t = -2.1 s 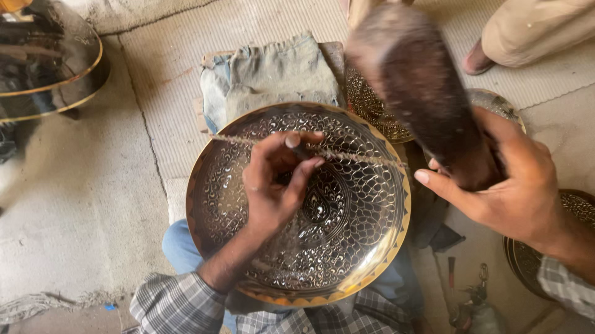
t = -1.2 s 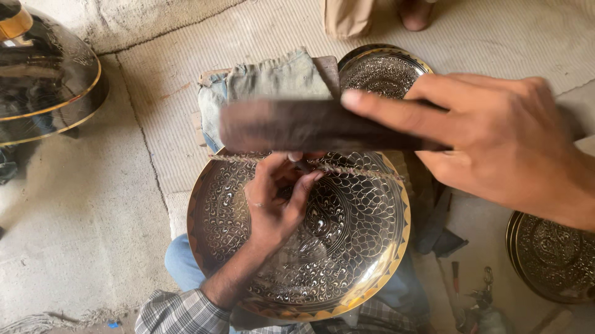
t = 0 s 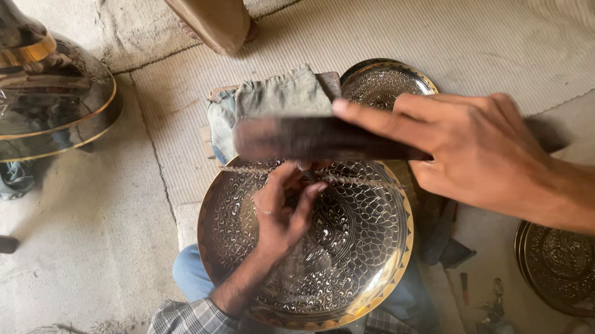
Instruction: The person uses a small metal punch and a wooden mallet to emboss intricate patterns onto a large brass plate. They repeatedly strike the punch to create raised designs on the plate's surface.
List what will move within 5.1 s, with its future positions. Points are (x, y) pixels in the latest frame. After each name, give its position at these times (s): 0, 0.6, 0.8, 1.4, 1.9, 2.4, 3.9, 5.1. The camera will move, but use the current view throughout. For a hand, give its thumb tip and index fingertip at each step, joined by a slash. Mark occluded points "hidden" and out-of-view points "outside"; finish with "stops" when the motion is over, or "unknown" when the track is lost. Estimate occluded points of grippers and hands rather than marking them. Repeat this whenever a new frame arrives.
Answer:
dark wooden mallet: (381, 137) (384, 141) (365, 96) (392, 140) (365, 133) (382, 148) (357, 121) (364, 151)
right hand: (394, 154)/(353, 112) (383, 157)/(348, 113) (400, 135)/(378, 62) (427, 133)/(355, 123) (388, 154)/(367, 98) (395, 154)/(352, 124) (389, 149)/(366, 88) (388, 163)/(359, 125)

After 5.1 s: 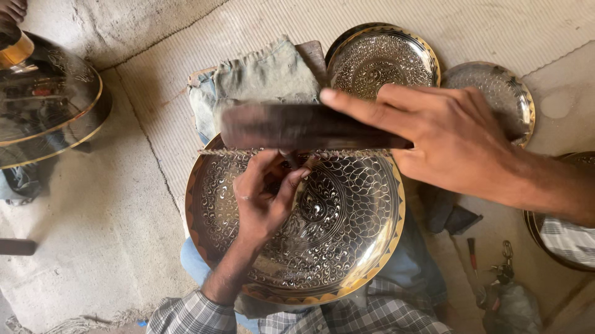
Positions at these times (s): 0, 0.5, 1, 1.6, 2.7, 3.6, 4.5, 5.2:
dark wooden mallet: (349, 128) (340, 112) (349, 123) (349, 122) (373, 79) (356, 101) (366, 121) (366, 122)
right hand: (377, 137)/(337, 100) (372, 130)/(345, 79) (384, 134)/(335, 90) (379, 133)/(335, 94) (396, 114)/(394, 59) (389, 136)/(366, 72) (395, 132)/(351, 98) (398, 129)/(340, 99)

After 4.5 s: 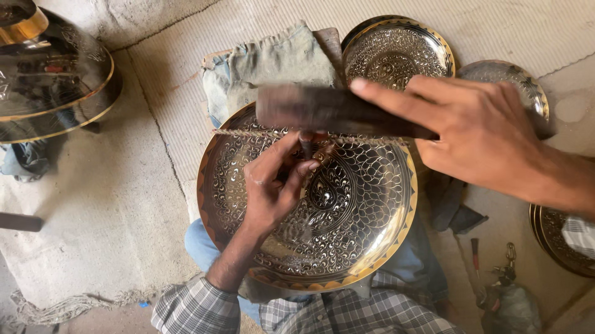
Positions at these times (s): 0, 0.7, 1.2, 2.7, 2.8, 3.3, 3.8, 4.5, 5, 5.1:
dark wooden mallet: (381, 115) (381, 116) (422, 64) (384, 121) (375, 89) (385, 118) (372, 99) (492, 165) (448, 187) (449, 190)
small metal punch: (307, 147) (303, 145) (300, 149) (304, 151) (304, 146) (306, 150) (302, 143) (238, 182) (213, 256) (213, 257)
left hand: (314, 162)/(305, 129) (311, 159)/(301, 130) (310, 162)/(296, 132) (313, 164)/(305, 140) (313, 164)/(303, 135) (313, 164)/(305, 134) (311, 160)/(302, 128) (255, 197)/(232, 165) (237, 261)/(206, 243) (236, 263)/(204, 244)
right hand: (409, 127)/(368, 90) (413, 124)/(357, 90) (422, 115)/(449, 37) (413, 130)/(363, 97) (403, 134)/(383, 57) (406, 127)/(363, 93) (404, 120)/(370, 69) (424, 188)/(469, 151) (394, 219)/(414, 198) (394, 221)/(415, 198)

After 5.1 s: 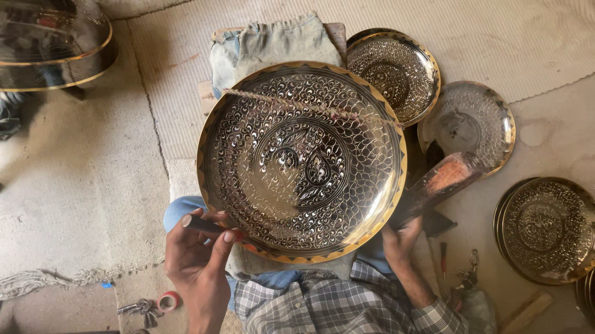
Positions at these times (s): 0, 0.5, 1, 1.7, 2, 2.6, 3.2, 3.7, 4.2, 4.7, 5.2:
dark wooden mallet: (432, 189) (441, 201) (442, 204) (455, 181) (494, 209) (542, 269) (460, 255) (527, 252) (471, 239) (442, 229) (469, 217)
small metal punch: (206, 226) (200, 227) (203, 226) (174, 221) (306, 217) (373, 230) (373, 233) (373, 222) (374, 224) (369, 223) (375, 223)
left hand: (229, 235)/(199, 212) (223, 233)/(193, 213) (225, 232)/(194, 212) (197, 225)/(164, 205) (322, 232)/(333, 204) (359, 238)/(388, 222) (357, 235)/(387, 223) (360, 236)/(387, 211) stops
right hand: (380, 215)/(401, 195) (380, 218)/(400, 199) (381, 220)/(397, 202) (396, 216)/(415, 188) (409, 239)/(431, 211) (461, 279)/(507, 257) (456, 277)/(474, 255) (473, 263)/(542, 231) (460, 253)/(487, 225) (457, 247)/(467, 207) (464, 248)/(479, 199)

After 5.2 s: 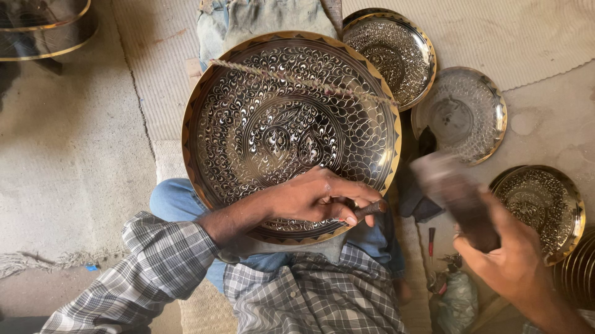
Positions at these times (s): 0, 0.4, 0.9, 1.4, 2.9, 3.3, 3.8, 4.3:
dark wooden mallet: (462, 206) (464, 206) (447, 219) (419, 202) (430, 198) (428, 199) (460, 183) (424, 203)
small metal punch: (368, 210) (368, 211) (362, 184) (367, 198) (367, 198) (366, 199) (369, 198) (364, 203)
left hand: (355, 220)/(383, 198) (353, 217)/(382, 200) (352, 196)/(374, 172) (362, 216)/(379, 192) (360, 216)/(379, 187) (360, 216)/(380, 186) (363, 216)/(383, 191) (361, 215)/(378, 190)
right hand: (454, 237)/(473, 188) (457, 236)/(475, 191) (423, 237)/(441, 208) (388, 230)/(405, 217) (445, 227)/(459, 179) (451, 227)/(465, 175) (452, 227)/(464, 176) (449, 229)/(451, 179)

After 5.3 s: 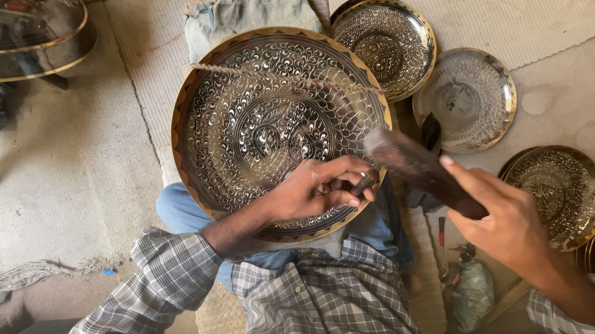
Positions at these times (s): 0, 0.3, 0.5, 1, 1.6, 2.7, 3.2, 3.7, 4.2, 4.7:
dark wooden mallet: (435, 178) (531, 157) (454, 165) (457, 152) (465, 146) (412, 187) (478, 140) (412, 155) (408, 152) (408, 155)
small metal punch: (363, 185) (362, 183) (363, 182) (363, 183) (364, 182) (342, 168) (355, 178) stops
left hand: (361, 203)/(377, 174) (359, 203)/(373, 169) (359, 203)/(372, 167) (359, 201)/(370, 169) (359, 201)/(373, 169) (345, 186)/(346, 153) (352, 196)/(364, 161) (352, 192)/(363, 160) (349, 190)/(359, 157) (350, 191)/(356, 165)
right hand: (456, 205)/(452, 163) (469, 191)/(493, 180) (451, 200)/(462, 145) (456, 198)/(451, 143) (453, 193)/(465, 135) (364, 209)/(383, 193) (432, 191)/(457, 160) (429, 191)/(431, 138) (429, 188)/(423, 134) (434, 183)/(423, 128)

